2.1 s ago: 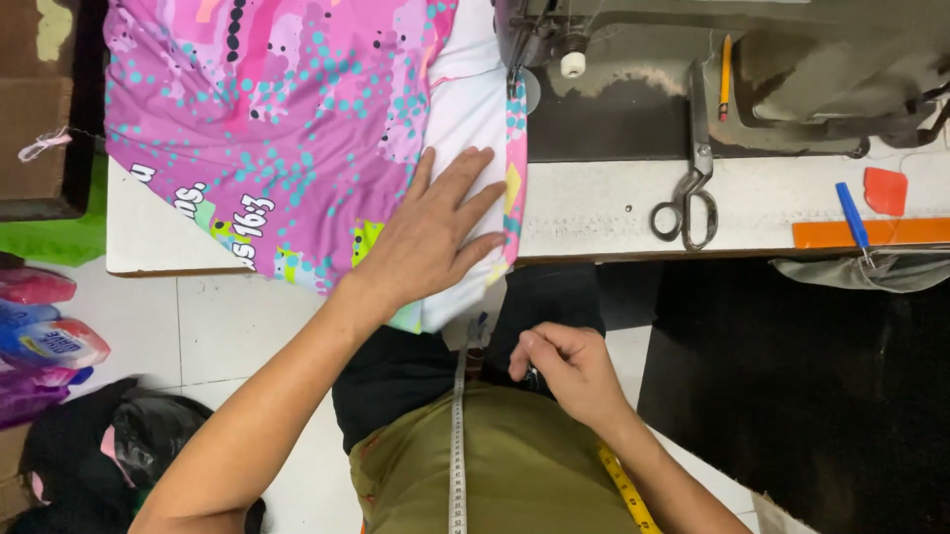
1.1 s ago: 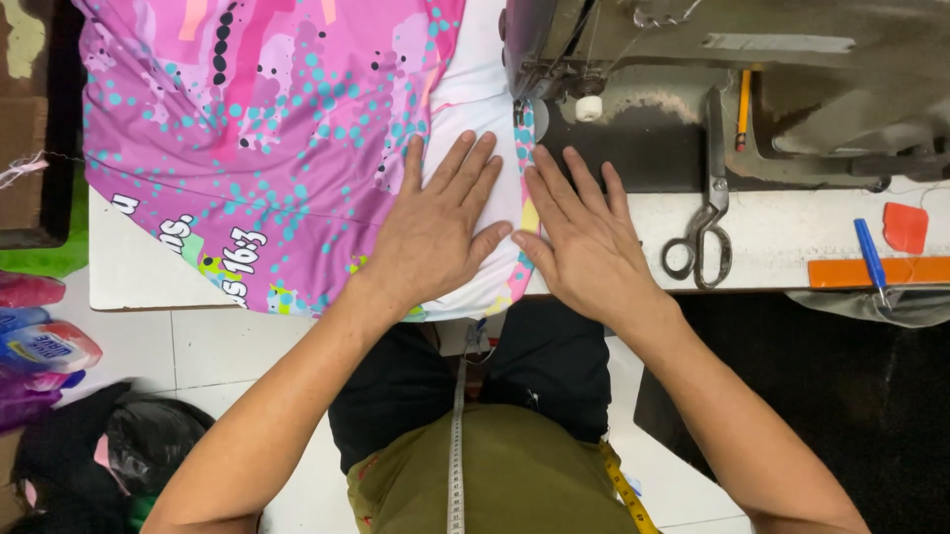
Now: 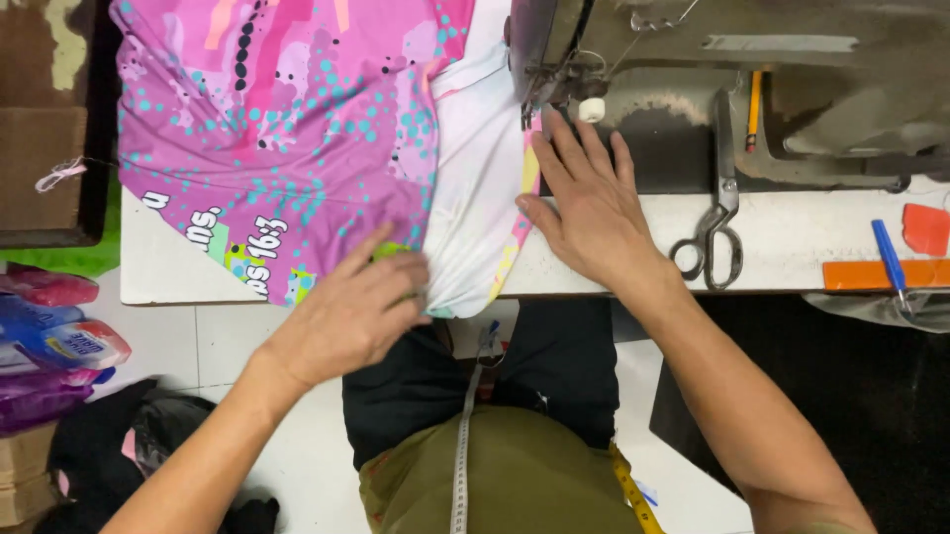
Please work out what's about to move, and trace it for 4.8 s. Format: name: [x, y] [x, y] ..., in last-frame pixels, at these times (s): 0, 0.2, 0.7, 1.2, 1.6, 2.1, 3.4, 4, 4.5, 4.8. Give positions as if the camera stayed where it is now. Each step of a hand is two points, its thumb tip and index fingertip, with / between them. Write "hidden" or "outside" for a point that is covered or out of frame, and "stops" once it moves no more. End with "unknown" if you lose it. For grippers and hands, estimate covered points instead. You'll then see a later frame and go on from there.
pink patterned shirt: [319, 145] [325, 162] [342, 176] [331, 160] [327, 152] [329, 143] [327, 120] [344, 186] [308, 181] [300, 151]
left hand: [429, 311]/[419, 302] [470, 388]/[432, 386] [518, 300]/[524, 280] [505, 312]/[526, 293] [514, 277]/[519, 227] [516, 264]/[515, 192] [480, 244]/[484, 196] [534, 451]/[518, 444] [486, 298]/[506, 266] [488, 289]/[504, 261]
right hand: [520, 199]/[535, 129] [535, 314]/[533, 292] [518, 371]/[518, 360] [547, 265]/[562, 218] [522, 267]/[533, 215] [525, 257]/[531, 205] [528, 181]/[535, 125] [501, 362]/[495, 367] [530, 366]/[542, 319] [527, 247]/[541, 188]

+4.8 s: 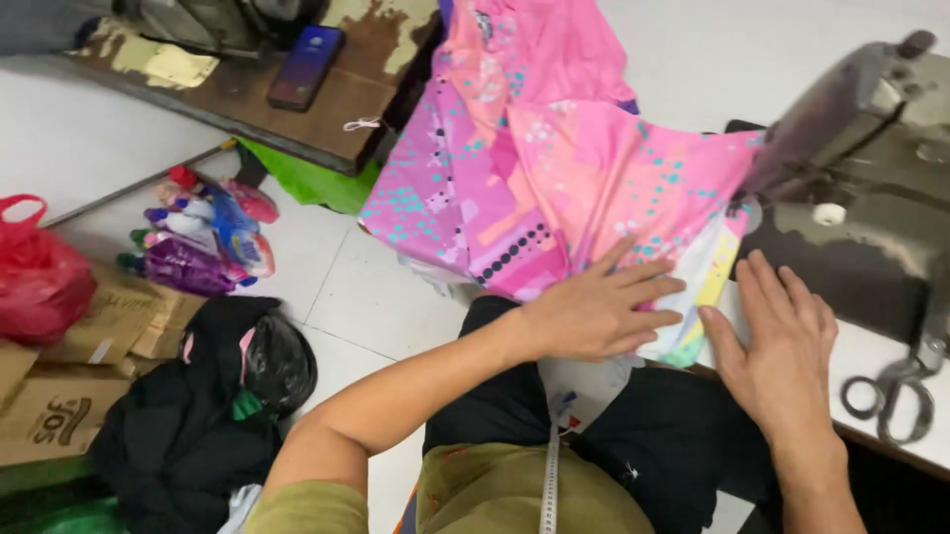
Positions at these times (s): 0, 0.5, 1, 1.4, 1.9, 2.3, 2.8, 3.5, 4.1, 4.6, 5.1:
pink patterned shirt: [557, 171] [551, 167] [552, 166] [564, 167] [576, 165] [581, 168] [572, 184] [575, 185] [578, 170] [577, 166] [576, 162]
left hand: [655, 336]/[679, 318] [691, 318]/[708, 274] [691, 327]/[706, 277] [693, 335]/[711, 271] [708, 315]/[724, 250] [706, 321]/[714, 255] [698, 325]/[705, 260] [697, 334]/[711, 261] [706, 307]/[723, 240] [714, 278]/[728, 213] [728, 249]/[736, 204]
right hand: [709, 314]/[741, 272] [690, 340]/[713, 294] [686, 344]/[713, 298] [689, 343]/[717, 295] [705, 326]/[733, 288] [689, 345]/[726, 297] [657, 366]/[664, 380] [723, 360]/[740, 350] [699, 324]/[731, 293] [711, 297]/[741, 262] [724, 268]/[752, 234]

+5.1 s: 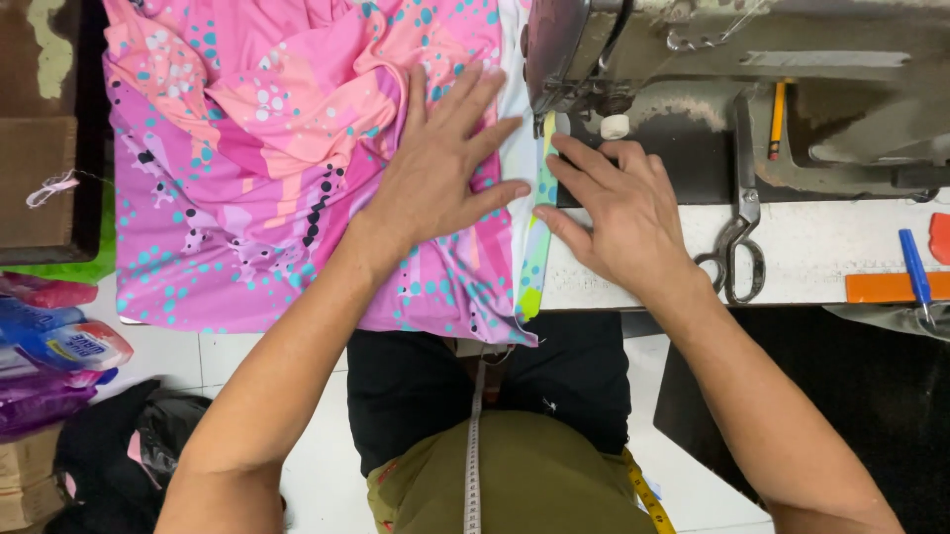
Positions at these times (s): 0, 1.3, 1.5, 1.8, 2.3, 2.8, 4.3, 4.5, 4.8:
pink patterned shirt: [319, 156] [335, 208] [339, 218] [338, 209] [330, 192] [331, 181] [343, 222] [326, 215] [330, 213]
left hand: [530, 192]/[524, 131] [521, 276]/[527, 232] [545, 307]/[540, 232] [552, 321]/[546, 245] [534, 299]/[524, 212] [536, 265]/[522, 178] [536, 490]/[526, 496] [495, 256]/[510, 260] [505, 255]/[514, 243]
right hand: [537, 212]/[551, 160] [513, 353]/[516, 369] [544, 365]/[533, 378] [552, 344]/[552, 342] [535, 307]/[546, 263] [539, 276]/[550, 231] [527, 349]/[571, 283] [488, 366]/[538, 335] [532, 358]/[526, 377]

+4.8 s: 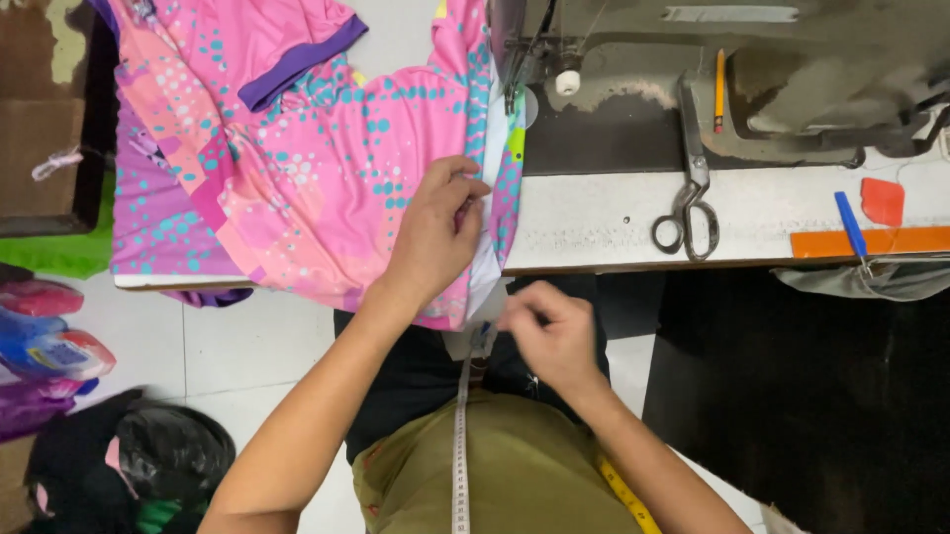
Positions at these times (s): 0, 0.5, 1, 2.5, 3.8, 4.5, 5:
pink patterned shirt: [319, 156] [324, 158] [321, 139] [320, 119] [317, 111] [324, 154] [311, 129]
left hand: [480, 200]/[488, 188] [512, 252]/[525, 232] [509, 287]/[522, 264] [501, 167]/[502, 160] [433, 197]/[437, 202] [507, 253]/[514, 225] [506, 254]/[513, 241]
right hand: [508, 297]/[503, 314] [517, 316]/[519, 335] [523, 239]/[518, 211] [508, 200]/[521, 173] [520, 173]/[524, 136] [532, 346]/[539, 302] [514, 209]/[517, 159]

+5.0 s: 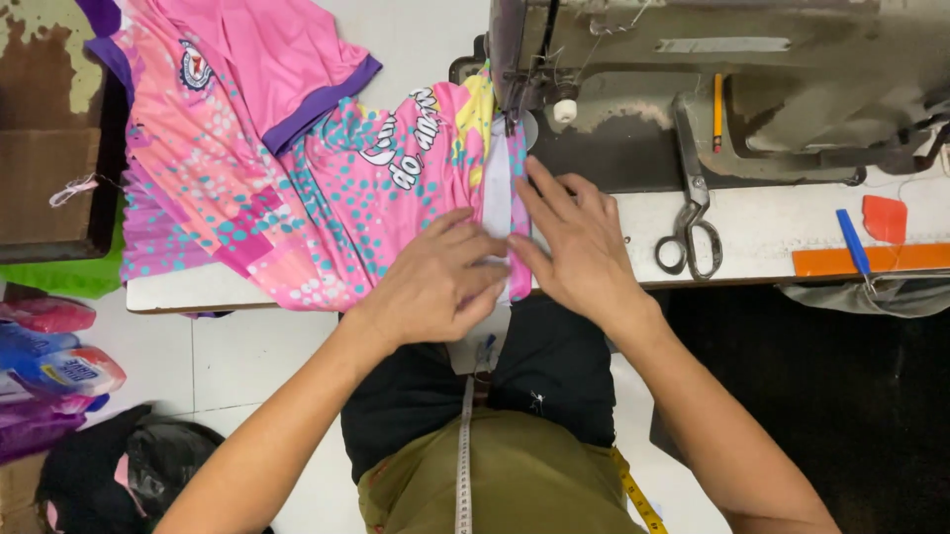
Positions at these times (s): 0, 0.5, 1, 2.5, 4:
pink patterned shirt: [319, 163] [316, 158] [321, 166] [326, 147] [328, 182]
left hand: [507, 281]/[515, 267] [510, 224]/[495, 159] [509, 252]/[491, 190] [511, 188]/[494, 125] [456, 247]/[436, 205]
right hand: [515, 237]/[518, 188] [511, 234]/[521, 183] [508, 283]/[520, 217] [512, 217]/[523, 165] [513, 344]/[504, 344]

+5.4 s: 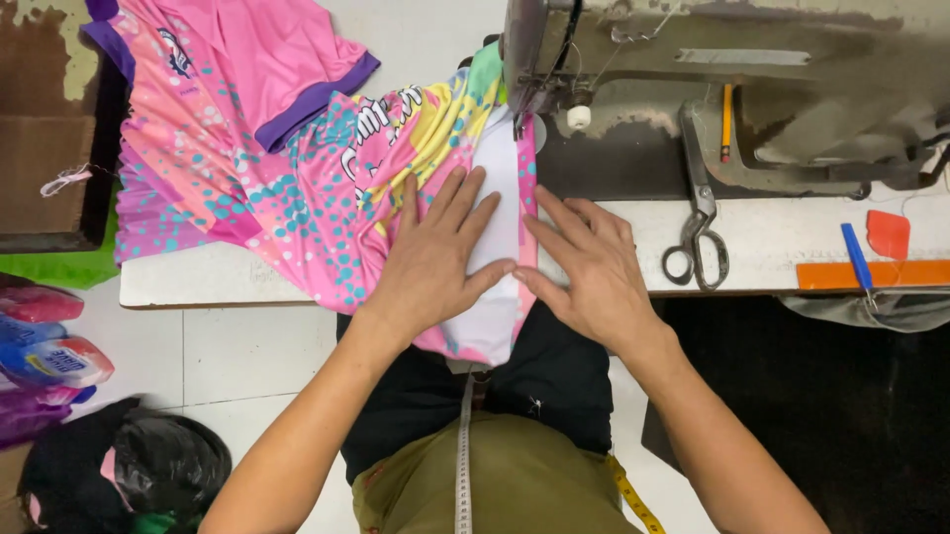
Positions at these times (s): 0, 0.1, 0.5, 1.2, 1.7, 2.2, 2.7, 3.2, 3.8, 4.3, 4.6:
pink patterned shirt: [324, 163] [324, 161] [329, 148] [329, 131] [338, 162] [332, 173] [332, 161] [327, 151] [323, 135] [326, 133] [326, 163]
left hand: [518, 267]/[497, 199] [518, 269]/[496, 197] [519, 243]/[495, 169] [512, 203]/[498, 148] [453, 387]/[436, 402] [529, 270]/[525, 218] [525, 294]/[523, 267] [515, 273]/[508, 198] [510, 233]/[502, 160] [419, 257]/[460, 245] [424, 327]/[407, 309]
right hand: [518, 269]/[524, 220] [518, 272]/[522, 223] [518, 254]/[521, 205] [519, 221]/[524, 179] [527, 315]/[517, 284] [542, 314]/[522, 304] [526, 272]/[533, 228] [521, 268]/[522, 223] [517, 226]/[519, 188] [546, 248]/[515, 224] [543, 283]/[512, 266]

